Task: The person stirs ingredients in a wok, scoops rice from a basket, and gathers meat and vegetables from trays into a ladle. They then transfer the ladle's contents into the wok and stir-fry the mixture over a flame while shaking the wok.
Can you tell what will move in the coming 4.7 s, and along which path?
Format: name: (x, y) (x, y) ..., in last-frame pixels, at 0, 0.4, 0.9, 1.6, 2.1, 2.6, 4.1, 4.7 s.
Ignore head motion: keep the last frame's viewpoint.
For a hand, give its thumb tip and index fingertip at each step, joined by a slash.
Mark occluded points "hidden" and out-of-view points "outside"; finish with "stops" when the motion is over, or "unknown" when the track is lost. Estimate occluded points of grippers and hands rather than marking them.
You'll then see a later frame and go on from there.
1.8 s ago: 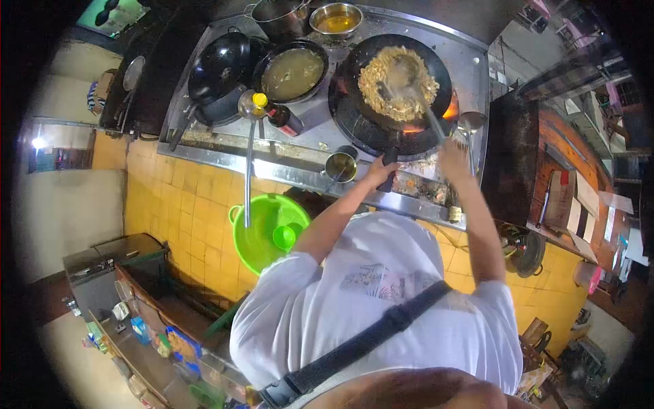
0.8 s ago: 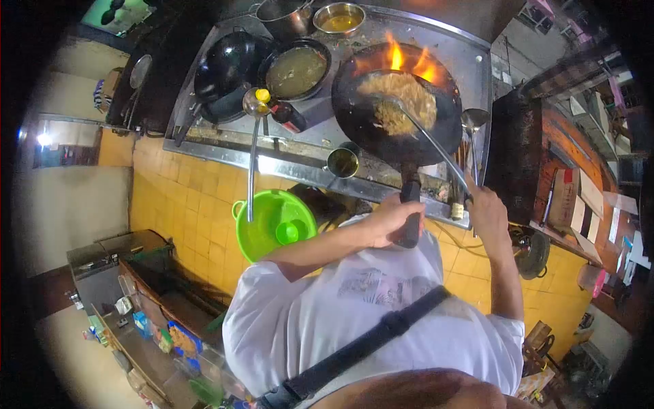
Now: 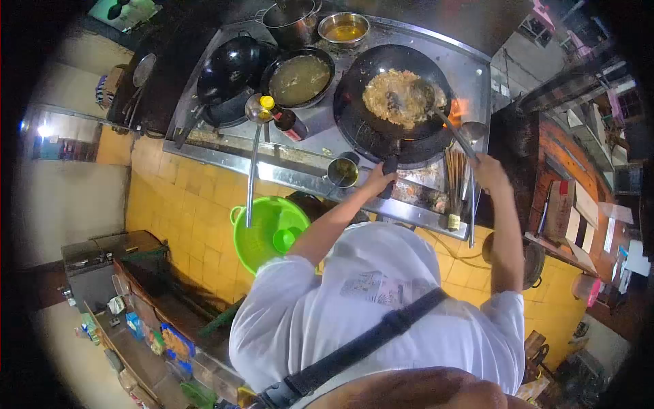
black wok with stir-fry: (396, 94) (396, 93) (396, 111) (396, 109) (398, 94) (392, 96) (396, 94) (391, 113)
long-handled steel ladle: (443, 119) (436, 108) (418, 143) (452, 127) (450, 115) (414, 124) (434, 115) (415, 130)
left hand: (397, 173)/(395, 167) (401, 169)/(399, 170) (407, 188)/(404, 192) (402, 184)/(401, 187) (396, 170)/(394, 168) (397, 168)/(395, 166) (399, 171)/(395, 164) (420, 168)/(418, 177)
right hand: (465, 157)/(466, 159) (456, 156)/(464, 155) (480, 207)/(475, 183) (477, 200)/(482, 176) (445, 180)/(454, 164) (440, 188)/(446, 171) (454, 151)/(457, 151) (458, 178)/(459, 163)

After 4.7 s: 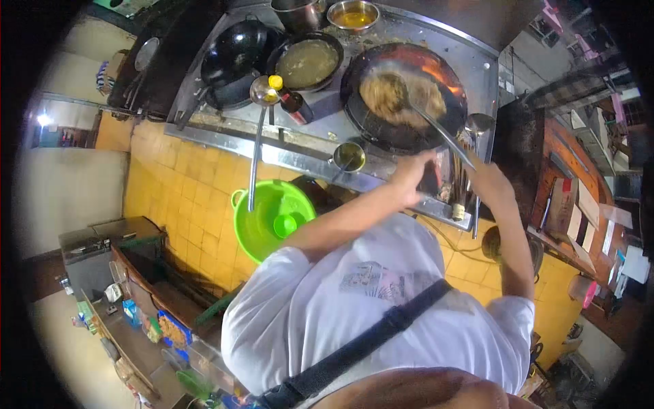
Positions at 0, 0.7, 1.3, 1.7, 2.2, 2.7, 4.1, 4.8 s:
black wok with stir-fry: (404, 97) (407, 99) (410, 83) (404, 82) (406, 82) (407, 83) (405, 98) (411, 102)
long-handled steel ladle: (425, 117) (437, 127) (431, 87) (440, 110) (433, 85) (450, 89) (431, 133) (446, 120)
left hand: (431, 153)/(428, 162) (417, 171)/(414, 178) (403, 153)/(400, 150) (400, 154)/(396, 153) (402, 155)/(399, 154) (403, 154)/(400, 156) (431, 149)/(428, 160) (420, 193)/(416, 203)
right hand: (467, 166)/(468, 151) (475, 194)/(473, 167) (440, 140)/(447, 143) (455, 160)/(459, 162) (445, 136)/(452, 136) (464, 148)/(466, 130) (483, 193)/(477, 166) (486, 189)/(485, 171)

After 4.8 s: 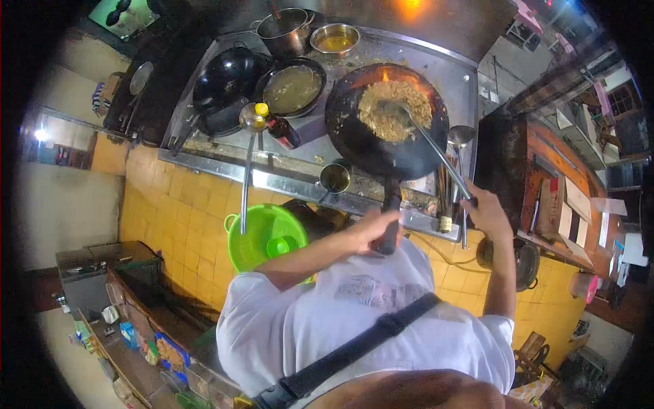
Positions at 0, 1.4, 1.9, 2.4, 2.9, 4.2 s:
black wok with stir-fry: (387, 121) (386, 120) (390, 122) (391, 100) (387, 100) (387, 121)
long-handled steel ladle: (423, 135) (409, 154) (431, 133) (418, 125) (428, 114) (414, 153)
left hand: (401, 207)/(398, 217) (397, 182)/(395, 188) (401, 208)/(399, 214) (388, 172)/(385, 174) (387, 172)/(386, 173) (402, 187)/(401, 189)
right hand: (467, 197)/(465, 180) (463, 207)/(457, 183) (473, 199)/(472, 174) (439, 175)/(441, 154) (425, 174)/(433, 159) (456, 206)/(454, 183)

